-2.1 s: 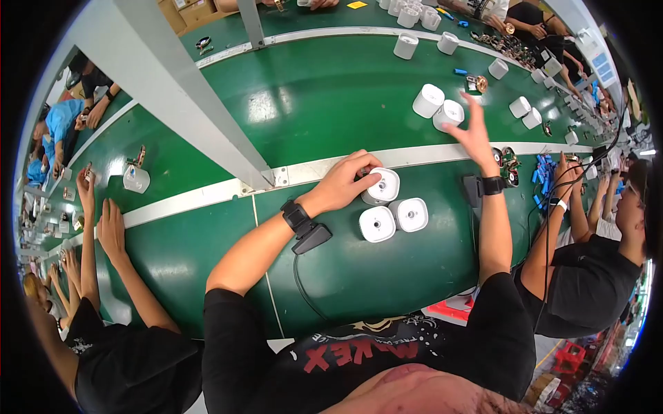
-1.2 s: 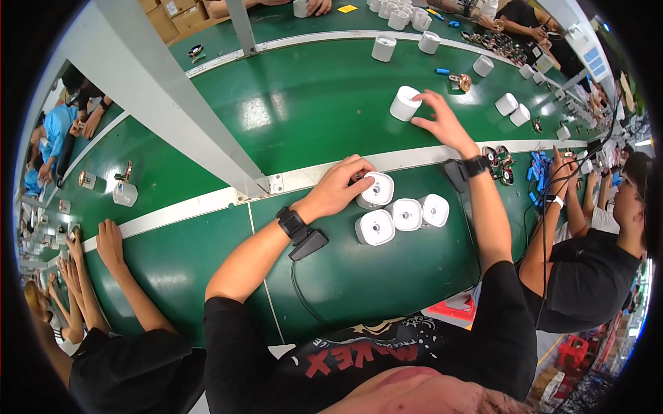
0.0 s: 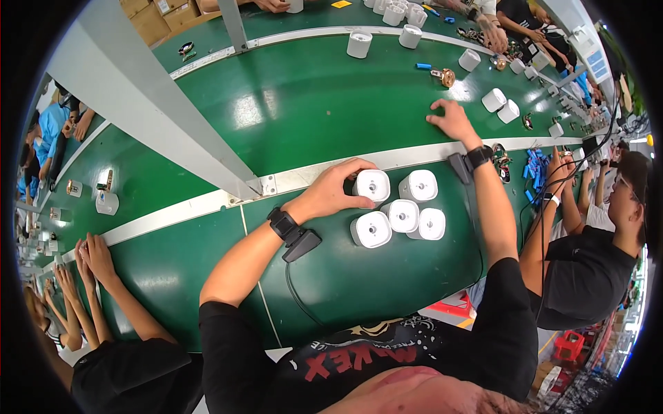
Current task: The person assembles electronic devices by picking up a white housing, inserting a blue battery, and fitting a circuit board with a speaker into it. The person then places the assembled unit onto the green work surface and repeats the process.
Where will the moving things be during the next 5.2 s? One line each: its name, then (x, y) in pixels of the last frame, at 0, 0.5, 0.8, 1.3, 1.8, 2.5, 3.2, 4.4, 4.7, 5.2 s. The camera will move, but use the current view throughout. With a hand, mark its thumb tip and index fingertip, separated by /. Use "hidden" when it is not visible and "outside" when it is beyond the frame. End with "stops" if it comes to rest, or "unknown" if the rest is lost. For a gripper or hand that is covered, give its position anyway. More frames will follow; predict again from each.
white plastic housing: (372, 186) (367, 184) (361, 174) (342, 136) (350, 142) (345, 144) (370, 142) (385, 144) (375, 136) (381, 130)
speaker and circuit board with blue battery: (442, 76) (422, 68) (423, 72) (425, 127) (435, 132) (418, 115) (436, 105) (429, 125) (407, 127) (420, 123)
left hand: (373, 208)/(376, 172) (372, 213)/(380, 172) (372, 198)/(370, 156) (346, 147)/(319, 124) (354, 156)/(331, 128) (356, 156)/(338, 128) (377, 160)/(356, 118) (381, 149)/(370, 112) (380, 149)/(358, 106) (390, 147)/(365, 105)
right hand: (431, 117)/(436, 108) (425, 66)/(424, 55) (421, 62)/(425, 53) (427, 100)/(418, 98) (453, 117)/(448, 109) (431, 109)/(412, 111) (418, 117)/(412, 106) (397, 150)/(400, 132) (389, 180)/(383, 124) (386, 176)/(384, 118)

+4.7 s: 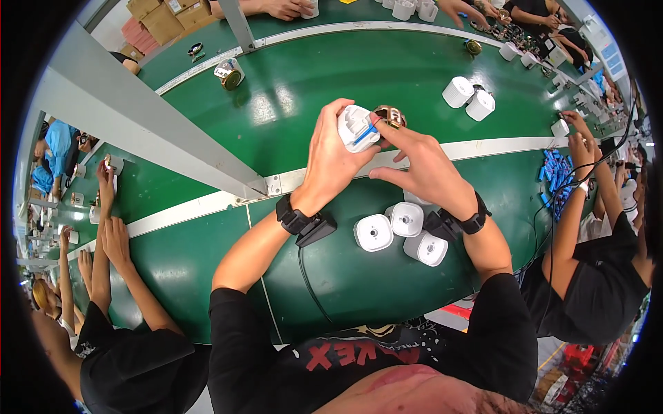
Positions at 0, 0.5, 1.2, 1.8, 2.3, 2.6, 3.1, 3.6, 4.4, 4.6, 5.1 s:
white plastic housing: (357, 128) (362, 122) (288, 110) (263, 118) stops
white plastic housing: (480, 105) (480, 105) (464, 102) (385, 117) (363, 128) (375, 129) (367, 128) (378, 138) (370, 133) (373, 136) (364, 128)
speaker and circuit board with blue battery: (386, 118) (397, 112) (311, 100) (287, 106) stops
speaker and circuit board with blue battery: (478, 88) (478, 88) (478, 88) (478, 88) (447, 88) (449, 92) (451, 95) (430, 97) (398, 123) (396, 111) (390, 89)
left hand: (371, 143)/(347, 102) (379, 140)/(354, 100) (308, 116)/(273, 96) (390, 136)/(363, 95) (366, 145)/(358, 111) (371, 148)/(362, 115) (371, 146)/(362, 111) (376, 157)/(377, 115) (367, 152)/(375, 106) (363, 152)/(374, 107) (352, 130)/(371, 102)
right hand: (379, 172)/(371, 118) (375, 169)/(371, 112) (462, 105)/(471, 97) (398, 121)/(393, 129) (447, 99)/(459, 96) (453, 109)/(458, 109) (457, 98)/(450, 97) (403, 109)/(400, 99) (400, 121)/(395, 112) (396, 125)/(386, 116) (376, 147)/(377, 104)

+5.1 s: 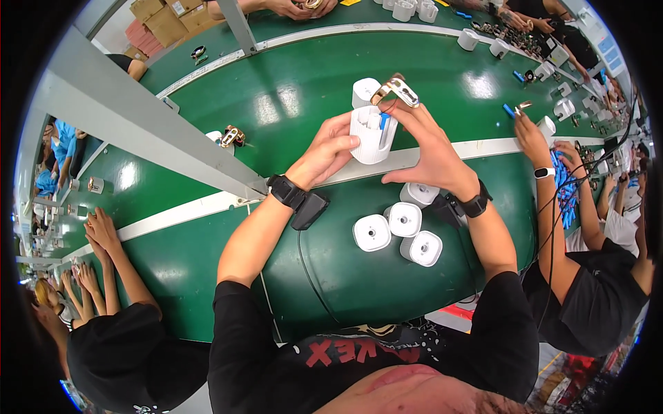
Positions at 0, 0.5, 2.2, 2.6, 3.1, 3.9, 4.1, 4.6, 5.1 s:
white plastic housing: (372, 135) (379, 136) (158, 179) stops
white plastic housing: (365, 92) (365, 92) (345, 127) (353, 135) (353, 128) (341, 125) (348, 126) (350, 134) (361, 126)
speaker and circuit board with blue battery: (395, 94) (402, 98) (229, 121) (229, 121) (229, 121) (229, 121) hidden hidden hidden
speaker and circuit board with blue battery: (517, 109) (517, 109) (517, 109) (487, 121) (483, 109) (362, 75) (374, 110) (357, 104) (375, 104)
left hand: (362, 139)/(378, 111) (369, 148)/(381, 110) (355, 142)/(339, 107) (356, 151)/(348, 128) (352, 140)/(344, 110) (355, 142)/(343, 110) (360, 143)/(347, 110) (363, 153)/(356, 115) (371, 152)/(357, 103)
right hand: (386, 155)/(384, 112) (393, 160)/(387, 109) (505, 116)/(502, 111) (486, 122)/(483, 109) (482, 101)/(471, 106) (409, 90)/(391, 80) (423, 90)/(412, 80) (394, 102)/(382, 99) (389, 118)/(389, 117)

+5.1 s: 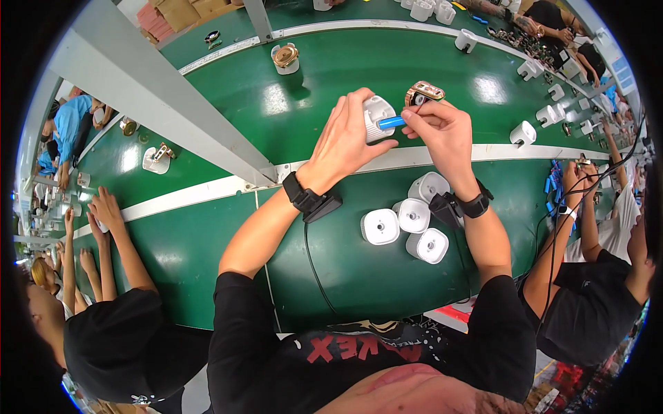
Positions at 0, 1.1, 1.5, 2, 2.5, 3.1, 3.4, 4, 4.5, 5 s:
white plastic housing: (377, 118) (369, 113) (385, 109) (427, 123) (448, 142) (326, 100) (291, 110) stops
white plastic housing: (522, 135) (522, 135) (522, 135) (522, 135) (522, 135) (495, 134) (466, 119) (398, 131) (398, 141) (392, 140)
speaker and circuit board with blue battery: (420, 98) (411, 109) (413, 114) (428, 85) (438, 99) (335, 90) (256, 114) stops
left hand: (384, 144)/(374, 96) (373, 129)/(365, 91) (386, 134)/(372, 80) (396, 146)/(399, 84) (405, 150)/(406, 87) (324, 112)/(303, 85) (328, 111)/(308, 73) (396, 155)/(387, 108) (387, 160)/(377, 117) (384, 164)/(377, 127)
right hand: (406, 113)/(405, 112) (400, 137)/(400, 115) (391, 155)/(398, 102) (401, 144)/(421, 95) (405, 144)/(422, 111) (487, 130)/(496, 116) (465, 108)/(474, 108) (425, 125)/(423, 123) (451, 115)/(453, 117) (449, 117)/(450, 120)

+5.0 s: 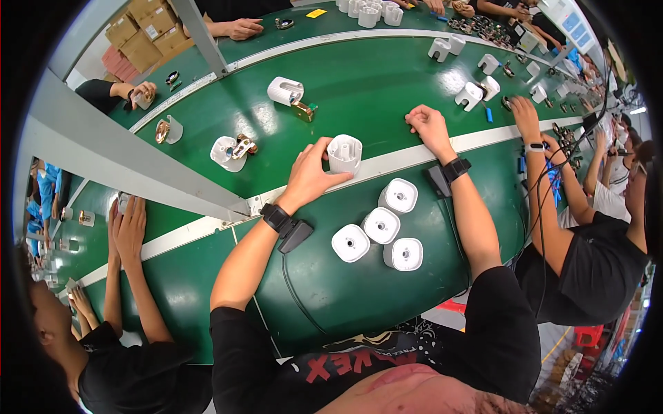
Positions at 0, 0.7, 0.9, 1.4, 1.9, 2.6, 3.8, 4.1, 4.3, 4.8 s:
white plastic housing: (344, 154) (336, 154) (334, 154) (331, 157) (334, 163) (329, 167) (300, 137) (282, 135) (222, 159) (222, 159)
white plastic housing: (468, 96) (468, 96) (468, 96) (468, 96) (468, 96) (468, 96) (468, 96) (405, 108) (386, 111) (321, 148)
speaker and circuit board with blue battery: (501, 106) (476, 112) (472, 106) (484, 102) (380, 131) (328, 139) (289, 113) (264, 115) (203, 149) (203, 149)
left hand: (349, 177)/(336, 143) (342, 175)/(328, 145) (342, 174)/(328, 142) (343, 174)/(332, 139) (346, 184)/(343, 144) (343, 184)/(343, 146) (319, 153)/(299, 122) (300, 144)/(266, 122) (305, 137)/(253, 116) (334, 164)/(324, 124)
right hand: (407, 116)/(410, 119) (471, 114)/(478, 112) (471, 117)/(479, 117) (470, 90)/(466, 87) (365, 136)/(363, 131) (363, 167)/(357, 145) (400, 121)/(401, 88) (411, 113)/(418, 104) (399, 111)/(402, 115) (470, 97)/(474, 96)

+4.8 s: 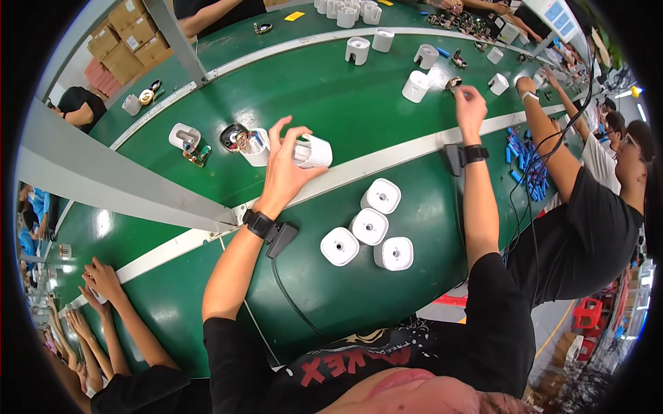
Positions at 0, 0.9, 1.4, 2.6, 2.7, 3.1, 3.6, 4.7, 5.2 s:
white plastic housing: (313, 152) (327, 161) (322, 158) (333, 182) (332, 182) (332, 178) (342, 174) (338, 180) (333, 169)
speaker and circuit board with blue battery: (455, 85) (451, 94) (418, 94) (316, 172) (314, 173) (307, 161) (300, 151) (318, 151) (310, 134)
left hand: (325, 168)/(312, 129) (334, 182)/(328, 132) (331, 178)/(326, 140) (328, 197)/(342, 161) (326, 198)/(340, 162) (326, 191)/(330, 151) (332, 173)/(327, 130) (303, 173)/(318, 153) (309, 161)/(314, 139)
right hand: (456, 91)/(459, 90) (454, 109)/(460, 106) (417, 95)/(412, 96) (349, 166)/(348, 160) (349, 172)/(343, 162) (355, 192)/(333, 155) (355, 176)/(337, 136) (355, 180)/(341, 154) (352, 171)/(346, 132)

